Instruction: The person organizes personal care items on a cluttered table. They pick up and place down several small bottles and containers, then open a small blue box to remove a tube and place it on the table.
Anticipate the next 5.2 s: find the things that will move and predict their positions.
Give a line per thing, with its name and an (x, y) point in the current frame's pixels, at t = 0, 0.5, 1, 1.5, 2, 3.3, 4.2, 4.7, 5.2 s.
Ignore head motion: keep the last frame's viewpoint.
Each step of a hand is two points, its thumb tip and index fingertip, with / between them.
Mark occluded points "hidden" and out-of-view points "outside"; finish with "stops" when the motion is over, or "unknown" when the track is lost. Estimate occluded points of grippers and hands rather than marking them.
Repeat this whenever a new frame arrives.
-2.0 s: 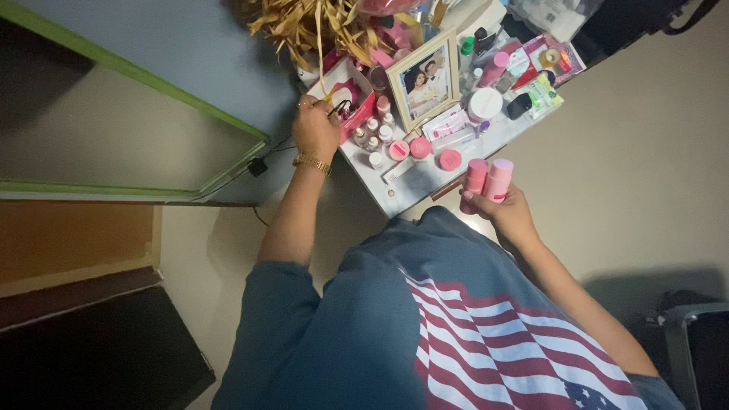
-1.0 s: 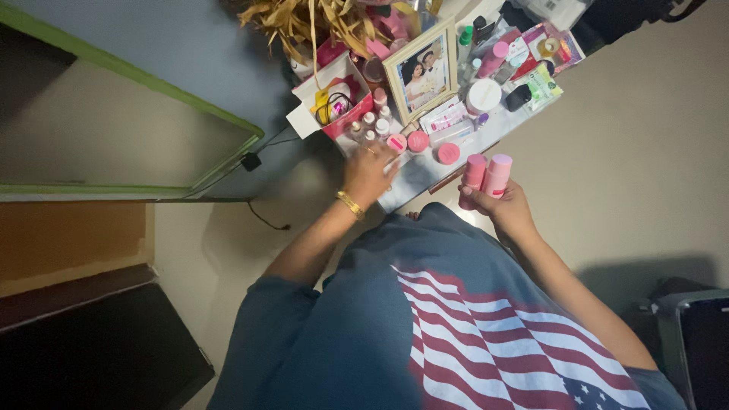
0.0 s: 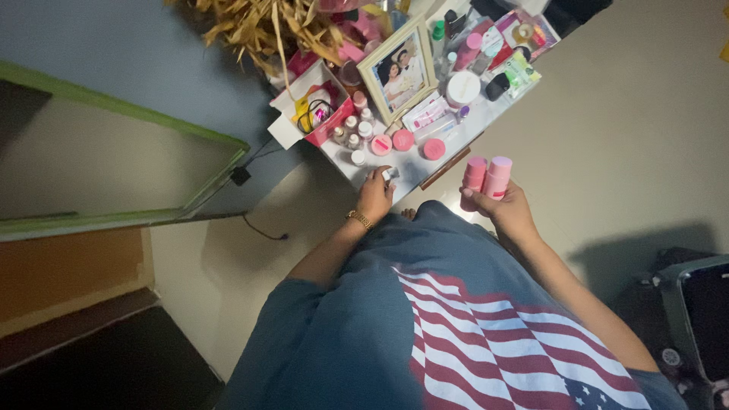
pair of pink bottles: (486, 179) (468, 173) (459, 177) (462, 179) (463, 181) (394, 187) (381, 173) (386, 173) (392, 174)
slim white cosmetic box: (390, 174) (348, 192) (334, 163) (335, 155) stops
round pink jar: (433, 149) (433, 149) (433, 149) (433, 149) (433, 149) (433, 149) (423, 154) (416, 159) (410, 165)
left hand: (394, 187)/(388, 166) (365, 195)/(356, 183) (349, 167)/(341, 153) (349, 166)/(338, 148) (356, 191)/(340, 182) (399, 198)/(390, 177) (387, 180)/(378, 165) (393, 181)/(384, 164) (398, 182)/(390, 164)
right hand: (469, 193)/(474, 181) (454, 190)/(456, 175) (447, 196)/(449, 183) (448, 197)/(451, 185) (450, 199)/(453, 187) (403, 207)/(400, 173) (427, 168)/(430, 145) (423, 179)/(425, 152) (427, 154)/(411, 130)

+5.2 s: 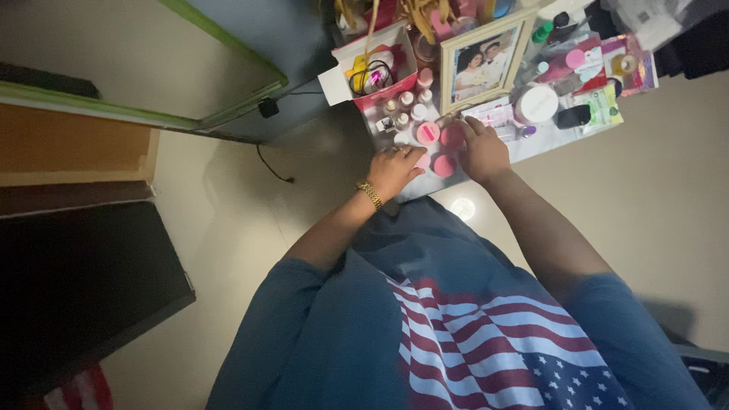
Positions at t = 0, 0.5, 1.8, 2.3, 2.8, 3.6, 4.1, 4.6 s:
pair of pink bottles: (421, 162) (427, 157) (427, 155) (429, 155) (428, 153) (430, 153) stops
round pink jar: (452, 136) (455, 132) (453, 163) (450, 160) (450, 160) (450, 160) hidden hidden
pink jar with labeled lid: (428, 133) (428, 133) (428, 133) (428, 133) (426, 125) (454, 149) (447, 171) (445, 173)
left hand: (423, 172)/(424, 151) (426, 167)/(426, 150) (427, 165)/(425, 146) (428, 164)/(425, 147) (429, 161)/(424, 146) (430, 161)/(426, 144) (432, 161)/(428, 147) (436, 159)/(431, 147)
right hand: (463, 155)/(459, 124) (458, 146)/(456, 122) (440, 174)/(460, 146) (461, 151)/(464, 129) (430, 135)/(436, 116) (454, 162)/(471, 135) (450, 182)/(464, 149) (446, 181)/(458, 153)

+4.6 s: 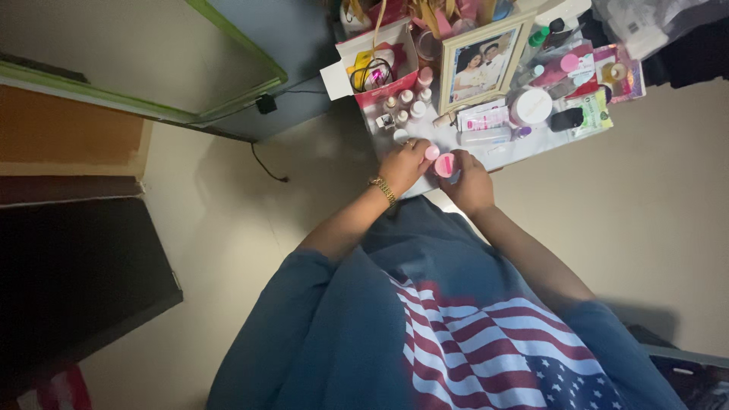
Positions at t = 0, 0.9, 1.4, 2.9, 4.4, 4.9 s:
pair of pink bottles: (431, 153) (439, 142) (439, 140) (439, 136) (438, 133) (473, 130)
pink jar with labeled lid: (445, 165) (443, 169) (445, 166) (450, 156) (447, 148) (476, 139)
left hand: (431, 158)/(427, 147) (437, 146)/(435, 133) (437, 150)/(433, 131) (428, 157)/(434, 127) (424, 148)/(428, 127) (404, 160)/(403, 144)
right hand: (440, 180)/(452, 153) (433, 186)/(455, 166) (435, 179)/(445, 164) (445, 176)/(454, 160) (449, 177)/(450, 152) (519, 175)/(518, 169)

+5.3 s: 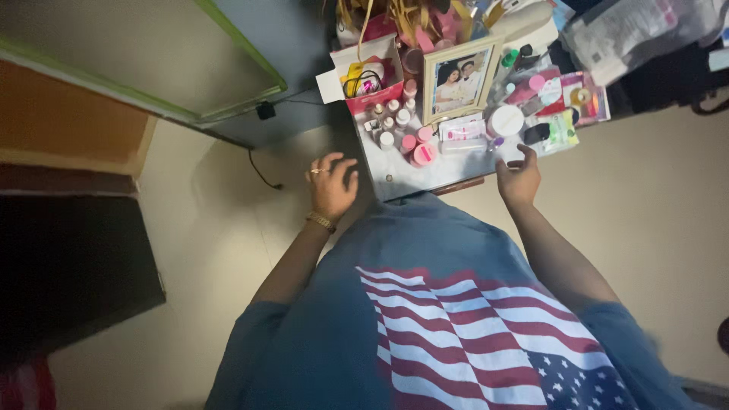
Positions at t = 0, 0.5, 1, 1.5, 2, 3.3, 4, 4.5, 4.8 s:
small purple-capped bottle: (496, 142) (494, 141) (500, 141) (405, 192) (377, 188) (366, 177) stops
white bottle with pink print: (386, 140) (386, 140) (386, 140) (386, 140) (386, 140) (386, 140) (386, 140) (355, 162) (362, 159)
left hand: (354, 175)/(353, 163) (388, 176)/(384, 167) (375, 192)/(371, 186) (399, 200)/(399, 175) (376, 195)/(375, 183) (369, 186)/(367, 175) (348, 180)/(342, 172) (357, 174)/(360, 151) (363, 167)/(361, 149)
right hand: (500, 162)/(521, 148) (495, 140)/(500, 136) (510, 147)/(511, 140) (421, 199)/(415, 183) (393, 202)/(392, 184) (424, 217)/(425, 210) (429, 221)/(432, 207) (432, 218)/(433, 207) (432, 210)/(432, 200)

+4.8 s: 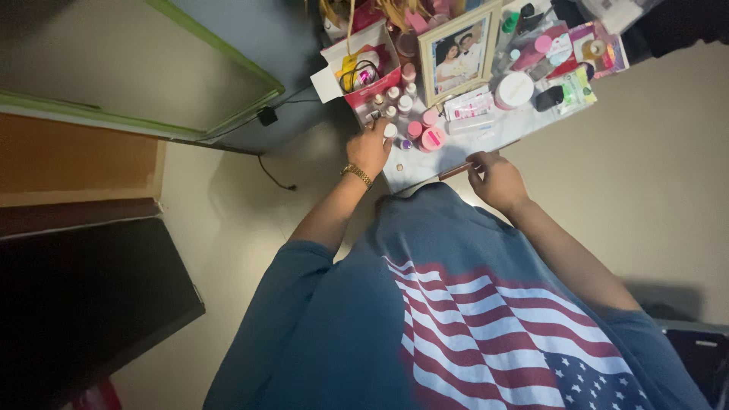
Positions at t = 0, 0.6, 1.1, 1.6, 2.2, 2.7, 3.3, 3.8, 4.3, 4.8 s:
white bottle with pink print: (390, 131) (383, 142) (406, 148) (418, 155) (435, 159) (431, 155) (386, 129) (392, 102) (398, 103) (405, 106)
left hand: (391, 140)/(385, 122) (381, 152)/(369, 133) (384, 156)/(380, 134) (394, 160)/(392, 137) (410, 172)/(413, 152) (409, 171)/(410, 149) (393, 136)/(387, 115) (397, 112)/(391, 90) (401, 110)/(399, 90) (400, 113)/(407, 94)
right hand: (472, 170)/(470, 160) (479, 165)/(477, 156) (452, 165)/(450, 145) (445, 175)/(442, 151) (457, 167)/(462, 144) (453, 160)/(461, 134) (459, 162)/(465, 144) (463, 167)/(468, 152) (467, 173)/(470, 158) (467, 172)/(470, 160)

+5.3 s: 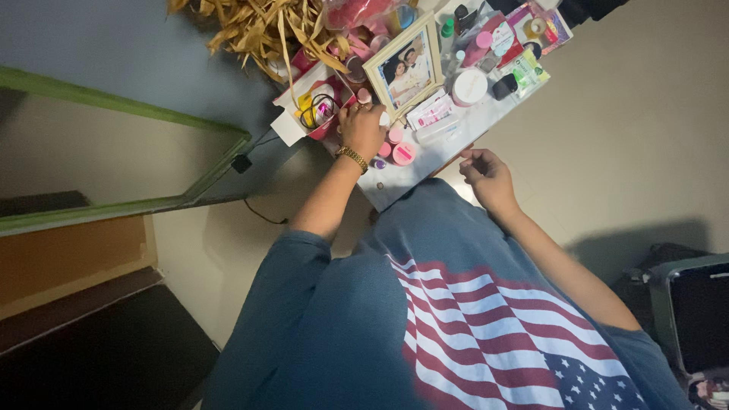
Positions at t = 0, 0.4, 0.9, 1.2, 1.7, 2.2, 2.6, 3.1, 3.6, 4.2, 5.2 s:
clear plastic bottle: (436, 130) (436, 130) (436, 130) (454, 105) (457, 127) (424, 163) (388, 161) (357, 167) (354, 160) (352, 158) (362, 154)
left hand: (381, 127)/(383, 108) (381, 129)/(381, 111) (389, 152)/(387, 140) (395, 157)/(395, 149) (422, 157)/(407, 139) (426, 168)/(409, 143) (391, 165)/(373, 149) (365, 172)/(347, 158) (359, 165)/(345, 152) (358, 168)/(346, 153) (337, 178)/(329, 172)
right hand: (463, 167)/(462, 156) (467, 164)/(466, 150) (460, 123)/(447, 110) (453, 119)/(441, 108) (450, 138)/(450, 111) (423, 168)/(419, 144) (422, 171)/(423, 145) (430, 168)/(432, 141) (431, 169)/(434, 141) (427, 175)/(430, 151) (414, 184)/(408, 160)

